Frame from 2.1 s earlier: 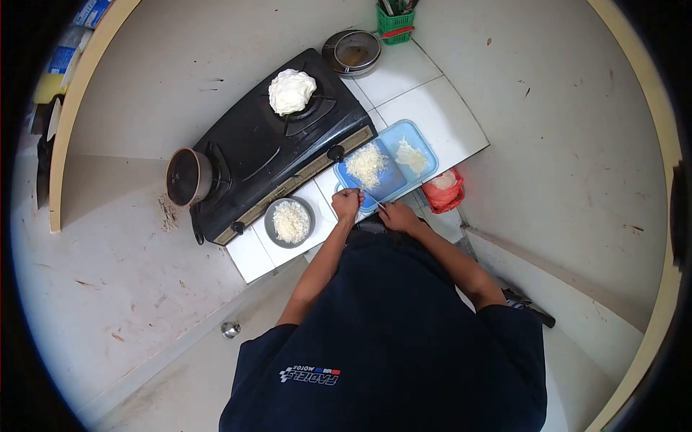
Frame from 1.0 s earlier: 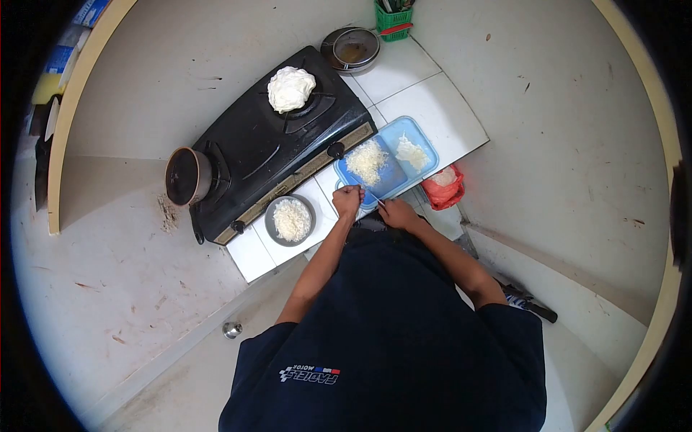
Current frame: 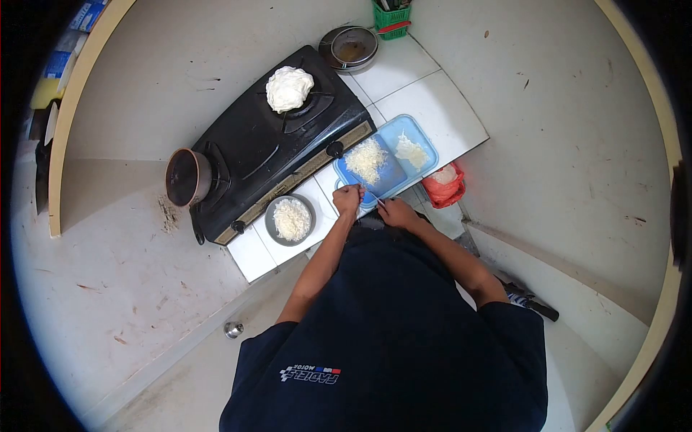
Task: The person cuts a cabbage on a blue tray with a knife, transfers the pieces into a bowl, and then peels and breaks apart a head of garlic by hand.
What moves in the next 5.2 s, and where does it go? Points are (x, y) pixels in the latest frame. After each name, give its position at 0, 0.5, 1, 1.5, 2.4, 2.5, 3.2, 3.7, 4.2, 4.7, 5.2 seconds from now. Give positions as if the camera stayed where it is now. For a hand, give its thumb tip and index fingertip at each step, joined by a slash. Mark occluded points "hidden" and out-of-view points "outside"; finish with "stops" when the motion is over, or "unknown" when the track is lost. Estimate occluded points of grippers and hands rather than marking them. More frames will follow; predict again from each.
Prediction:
kitchen knife with dark red handle: (377, 198) (377, 196) (379, 197) (377, 196) (378, 193) (377, 195) (377, 171) (379, 171) (405, 162) (395, 184) (389, 173)
left hand: (357, 185)/(361, 187) (357, 185)/(358, 190) (360, 186)/(358, 191) (359, 185)/(355, 190) (356, 192)/(349, 197) (355, 193)/(348, 199) (350, 187)/(347, 183) (368, 193)/(376, 163) (360, 186)/(356, 156) (345, 179)/(342, 167) (342, 183)/(342, 173)
right hand: (378, 208)/(386, 208) (378, 204)/(386, 203) (380, 207)/(387, 208) (377, 205)/(386, 204) (381, 202)/(390, 200) (381, 204)/(391, 203) (380, 178)/(390, 175) (393, 178)/(396, 170) (415, 172)/(421, 166) (402, 188)/(408, 182) (396, 175)/(401, 170)

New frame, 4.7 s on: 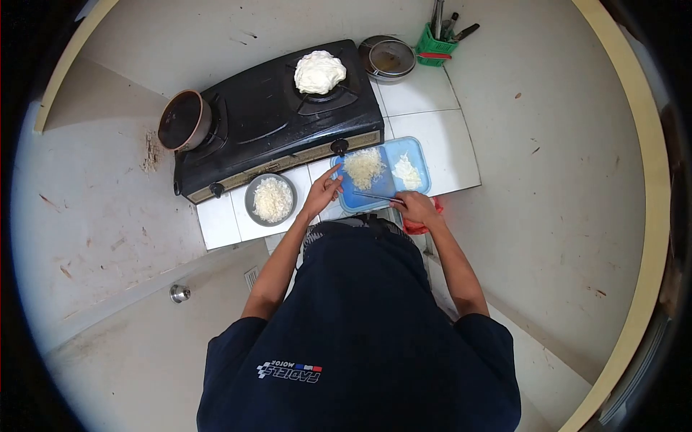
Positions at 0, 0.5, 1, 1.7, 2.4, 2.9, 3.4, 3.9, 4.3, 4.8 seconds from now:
kitchen knife with dark red handle: (385, 199) (383, 186) (382, 195) (431, 227) (437, 226) (440, 214) (441, 175) (414, 167) (391, 169) (384, 167)
large pale cabbage leaf: (407, 171) (407, 171) (407, 171) (407, 171) (409, 177) (401, 167) (415, 177) (382, 185) (366, 192) (364, 193)
left hand: (342, 178)/(341, 166) (337, 180)/(339, 172) (353, 178)/(355, 170) (409, 187)/(422, 173) (409, 176)/(415, 175) (394, 169)/(408, 160) (414, 185)/(423, 162) (381, 192)/(387, 170) (361, 193)/(359, 186) (355, 196)/(358, 192)
right hand: (391, 204)/(397, 201) (389, 190)/(395, 187) (391, 203)/(397, 203) (431, 238)/(431, 243) (436, 237)/(435, 242) (438, 224)/(432, 229) (416, 185)/(422, 186) (395, 190)/(405, 186) (379, 193)/(386, 182) (380, 193)/(381, 183)

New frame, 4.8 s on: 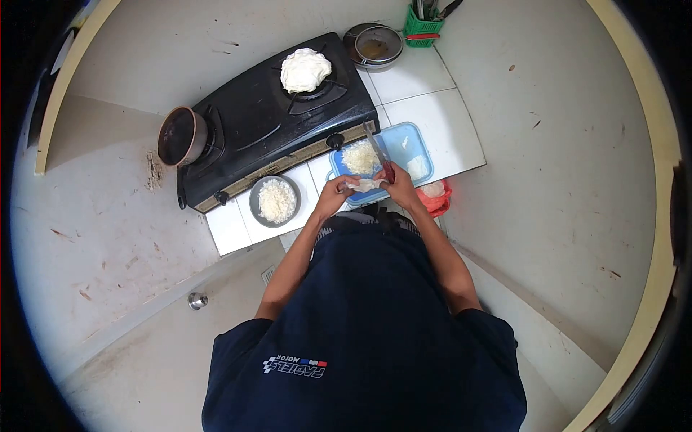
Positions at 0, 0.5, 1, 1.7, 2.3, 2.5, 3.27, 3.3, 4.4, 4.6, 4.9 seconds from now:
kitchen knife with dark red handle: (382, 157) (380, 170) (377, 195) (375, 195) (374, 192) (373, 190) (372, 193) (372, 193) (367, 188) (370, 189) (364, 186)
left hand: (355, 189)/(358, 184) (348, 188)/(345, 172) (351, 186)/(340, 178) (350, 187)/(340, 179) (349, 186)/(339, 178) (349, 186)/(339, 177) (349, 186)/(338, 177) (349, 186)/(338, 177) (349, 186)/(331, 171) stops
right hand: (380, 184)/(380, 173) (380, 181)/(382, 177) (382, 206)/(388, 201) (381, 207)/(390, 202) (378, 203)/(390, 201) (377, 201)/(388, 201) (376, 203)/(388, 201) (376, 203)/(388, 201) (369, 195)/(380, 193) (373, 198)/(384, 195) (365, 194)/(376, 192)

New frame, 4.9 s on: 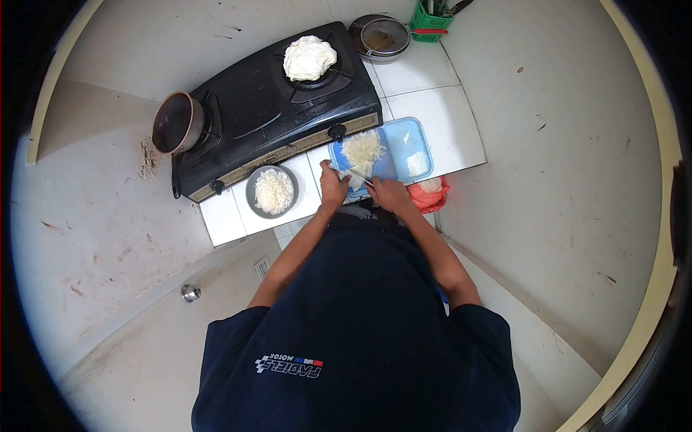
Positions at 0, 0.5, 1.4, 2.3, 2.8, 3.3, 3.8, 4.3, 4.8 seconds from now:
kitchen knife with dark red handle: (364, 179) (367, 182) (377, 190) (433, 191) (430, 188) (419, 180) (395, 178) (403, 163) (401, 160)
large pale cabbage leaf: (353, 179) (353, 180) (344, 183) (400, 167) (356, 170) (359, 177) (358, 179) (349, 179) (353, 170)
left hand: (348, 178)/(331, 163) (349, 178)/(333, 163) (344, 181)/(334, 167) (401, 166)/(398, 160) (365, 172)/(357, 166) (360, 183)/(354, 176) (353, 182)/(356, 175) (344, 183)/(346, 175) (349, 175)/(351, 166)
right hand: (366, 187)/(377, 186) (370, 190)/(380, 188) (385, 203)/(392, 201) (425, 201)/(423, 210) (423, 198)/(421, 209) (412, 191)/(412, 198) (391, 183)/(398, 185) (400, 175)/(408, 175) (402, 175)/(411, 174)

